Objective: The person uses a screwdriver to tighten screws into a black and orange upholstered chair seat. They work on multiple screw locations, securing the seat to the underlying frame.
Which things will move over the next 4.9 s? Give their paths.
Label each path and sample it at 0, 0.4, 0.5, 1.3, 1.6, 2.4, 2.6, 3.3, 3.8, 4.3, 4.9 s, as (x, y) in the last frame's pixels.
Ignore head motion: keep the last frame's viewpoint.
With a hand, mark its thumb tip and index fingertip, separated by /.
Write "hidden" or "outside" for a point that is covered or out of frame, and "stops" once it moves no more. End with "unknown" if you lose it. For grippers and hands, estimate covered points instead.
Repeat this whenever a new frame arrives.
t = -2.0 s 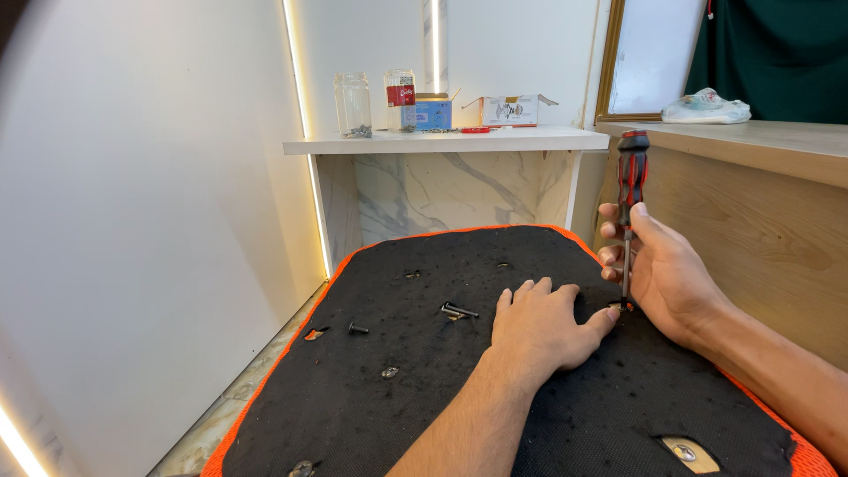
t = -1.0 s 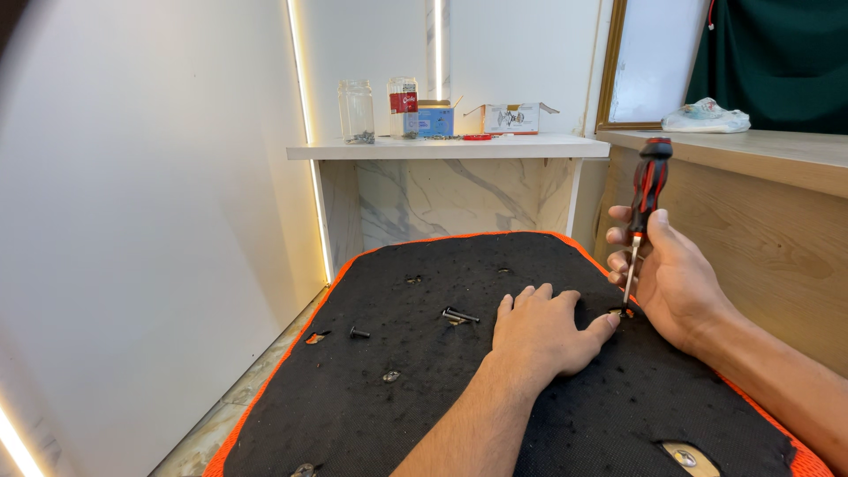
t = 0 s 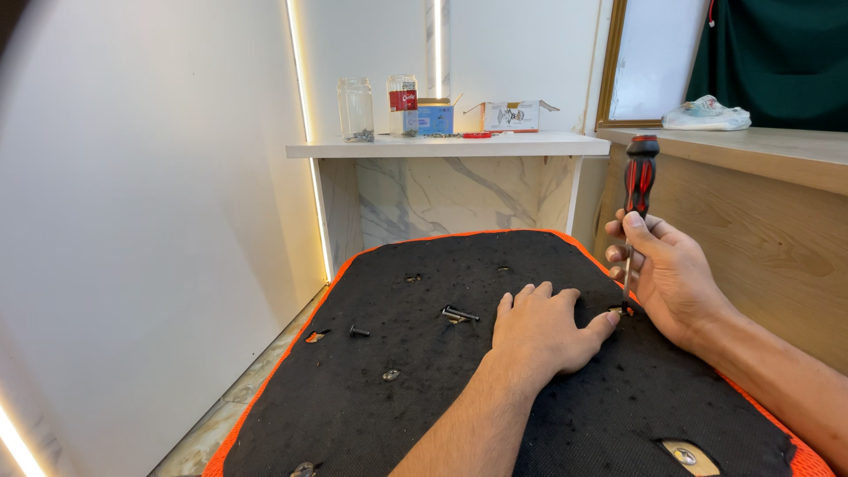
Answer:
red and black screwdriver: (637, 201) (634, 200) (641, 200) (639, 200) (655, 200) (640, 200) (630, 200) (634, 200) (620, 202) (652, 201) (656, 204)
right hand: (637, 213)/(619, 220) (636, 213)/(610, 218) (637, 212)/(616, 221) (643, 210)/(622, 222) (672, 194)/(618, 203) (652, 210)/(612, 219) (642, 211)/(610, 217) (650, 202)/(603, 210) (638, 212)/(594, 217) (627, 263)/(612, 260) (632, 261)/(617, 267)

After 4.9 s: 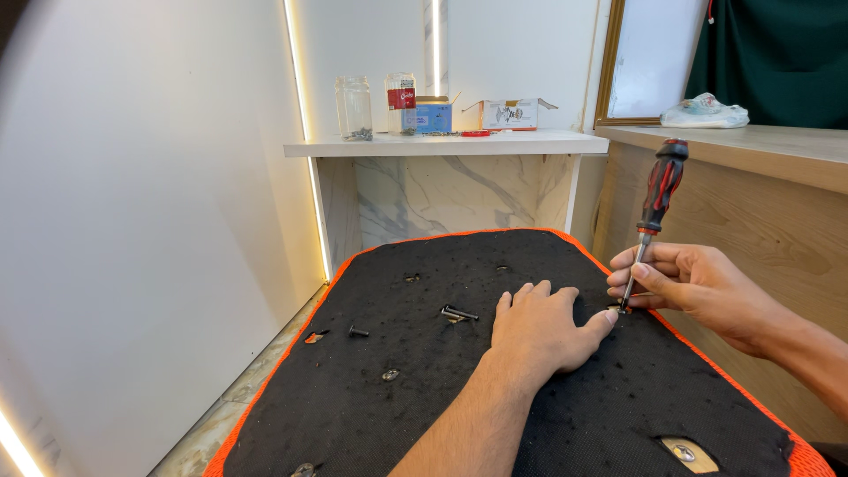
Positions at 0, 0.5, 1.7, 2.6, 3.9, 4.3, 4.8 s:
red and black screwdriver: (656, 203) (652, 200) (651, 200) (653, 199) (619, 202) (643, 201) (661, 201)

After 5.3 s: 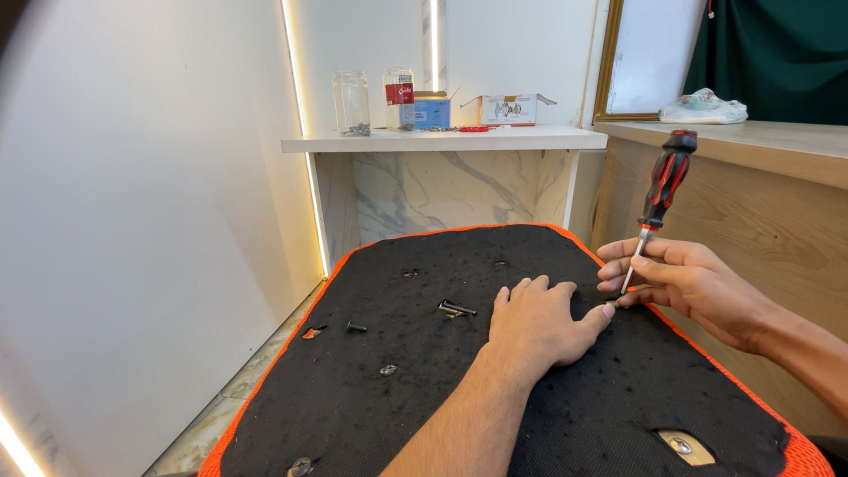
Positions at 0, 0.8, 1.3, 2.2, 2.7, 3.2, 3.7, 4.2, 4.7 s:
red and black screwdriver: (660, 196) (618, 195) (642, 195) (650, 195) (660, 197) (662, 197) (650, 196) (633, 195) (645, 197)
right hand: (635, 254)/(606, 259) (615, 259)/(603, 263) (625, 251)/(603, 257) (618, 255)/(616, 269) (626, 258)/(614, 261) (632, 253)/(608, 253) (630, 251)/(605, 255) (623, 251)/(605, 255) (624, 250)/(605, 257)

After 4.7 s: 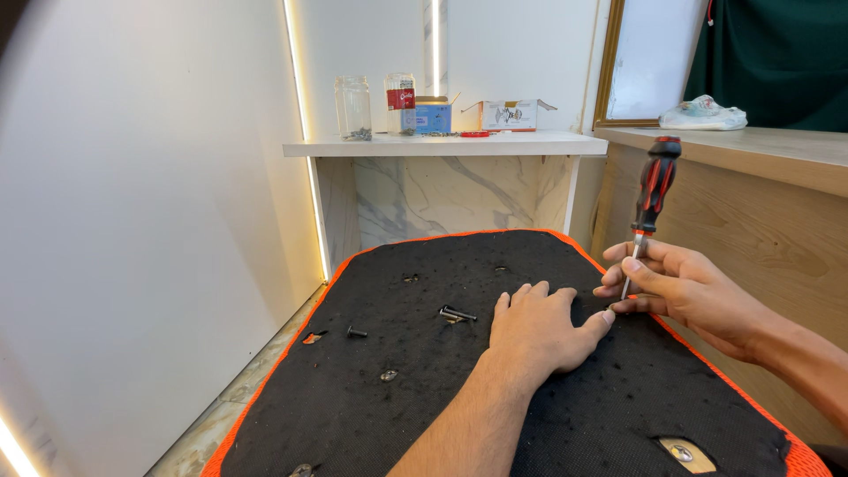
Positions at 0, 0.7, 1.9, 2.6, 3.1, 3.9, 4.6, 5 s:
right hand: (628, 255)/(608, 262) (629, 262)/(611, 265) (628, 263)/(613, 267) (622, 265)/(617, 274) (628, 266)/(615, 270) (626, 262)/(621, 275) (636, 248)/(614, 273) (628, 265)/(635, 279)

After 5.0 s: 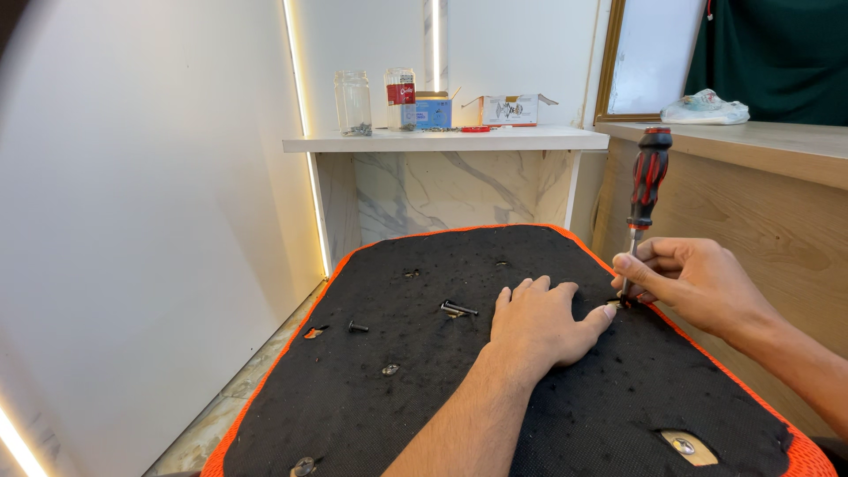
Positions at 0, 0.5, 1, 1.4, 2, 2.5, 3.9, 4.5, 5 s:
red and black screwdriver: (644, 195) (647, 195) (631, 195) (635, 195) (633, 194) (627, 194) (661, 197) (668, 199) (650, 196)
right hand: (623, 260)/(630, 275) (618, 263)/(622, 264) (621, 257)/(613, 259) (619, 260)/(618, 266) (620, 254)/(613, 257) (617, 258)/(609, 261) (628, 247)/(614, 259) (635, 246)/(613, 254) (626, 247)/(606, 257)

